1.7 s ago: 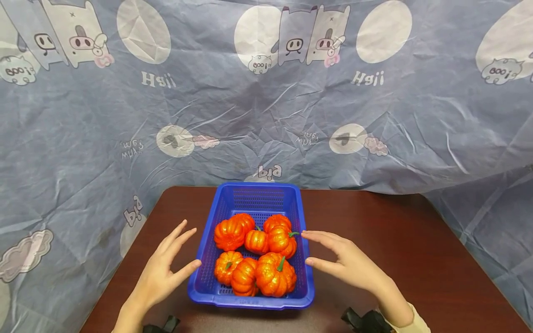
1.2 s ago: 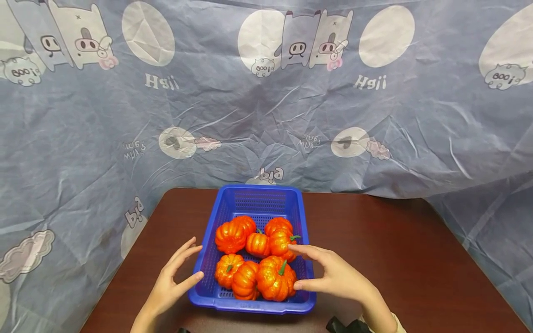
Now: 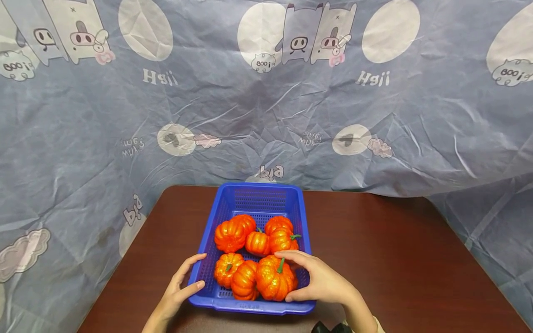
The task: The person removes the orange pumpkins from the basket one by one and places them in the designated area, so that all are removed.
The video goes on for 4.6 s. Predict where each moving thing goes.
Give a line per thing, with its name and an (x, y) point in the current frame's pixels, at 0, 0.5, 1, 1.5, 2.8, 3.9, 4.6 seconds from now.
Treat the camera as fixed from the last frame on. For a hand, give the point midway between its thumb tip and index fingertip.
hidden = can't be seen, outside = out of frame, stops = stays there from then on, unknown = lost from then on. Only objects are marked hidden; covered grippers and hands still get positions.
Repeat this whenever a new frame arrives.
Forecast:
orange pumpkin with green stem: (274, 277) (277, 269) (300, 240) (326, 222) (329, 231) (328, 224) (327, 223)
right hand: (286, 277) (289, 267) (313, 242) (339, 225) (339, 231) (339, 226) (348, 217)

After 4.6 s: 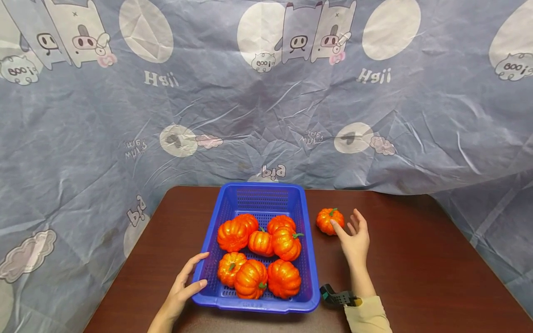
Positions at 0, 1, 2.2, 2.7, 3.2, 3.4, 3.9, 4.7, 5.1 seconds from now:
orange pumpkin with green stem: (251, 279) (251, 279) (251, 279) (251, 279) (250, 279) (251, 278) (264, 268) (318, 239) (343, 228)
right hand: (350, 216) (319, 222) (264, 274) (268, 291) (270, 286) (268, 280) (278, 265) (333, 230) (361, 220)

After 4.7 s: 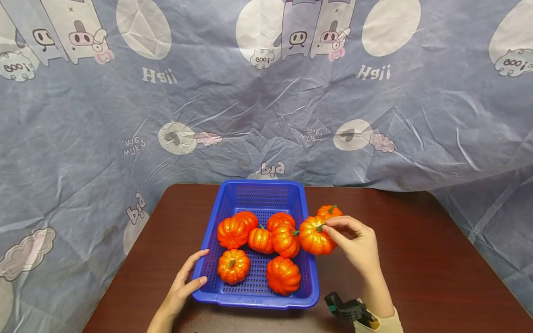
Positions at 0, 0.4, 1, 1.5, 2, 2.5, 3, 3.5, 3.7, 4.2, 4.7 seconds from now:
orange pumpkin with green stem: (317, 236) (343, 225) (360, 226) (359, 233) (359, 235) (357, 230) (358, 221) stops
right hand: (333, 227) (361, 217) (378, 217) (376, 224) (372, 227) (373, 232) (375, 230) (376, 227) (380, 220) (360, 210) (320, 218)

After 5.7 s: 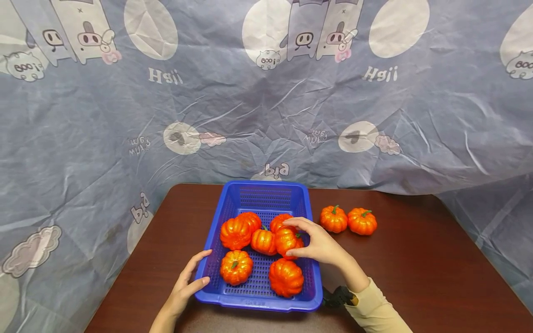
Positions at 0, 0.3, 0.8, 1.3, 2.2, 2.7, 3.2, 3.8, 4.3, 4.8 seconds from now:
orange pumpkin with green stem: (289, 241) (289, 242) (290, 239) (303, 226) (361, 210) (387, 209) (399, 214) (396, 221) (392, 221) (390, 220)
right hand: (291, 240) (291, 242) (294, 236) (309, 224) (369, 206) (395, 205) (410, 207) (406, 215) (403, 216) (402, 214)

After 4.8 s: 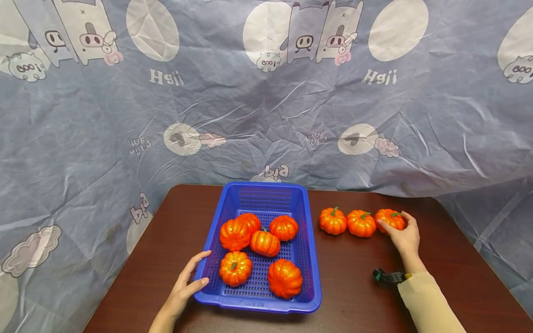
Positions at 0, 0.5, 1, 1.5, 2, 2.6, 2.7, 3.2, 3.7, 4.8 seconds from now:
right hand: (401, 216) (400, 207) (390, 196) (367, 192) (336, 208) (297, 243) (292, 248) (281, 260) (279, 267) (284, 277)

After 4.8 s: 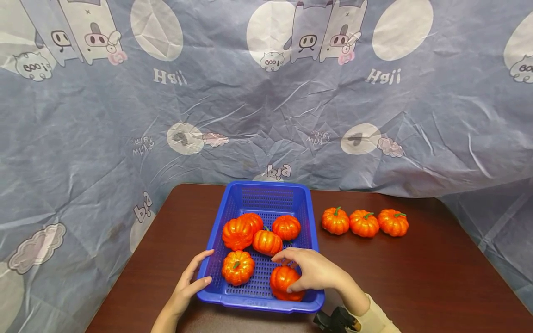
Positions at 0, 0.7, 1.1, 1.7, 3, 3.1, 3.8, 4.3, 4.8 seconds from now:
orange pumpkin with green stem: (286, 283) (280, 271) (288, 258) (320, 241) (356, 248) (356, 249) (353, 251) (349, 252) (348, 254)
right hand: (287, 276) (290, 263) (306, 248) (341, 233) (371, 239) (369, 240) (362, 242) (358, 243) (352, 248)

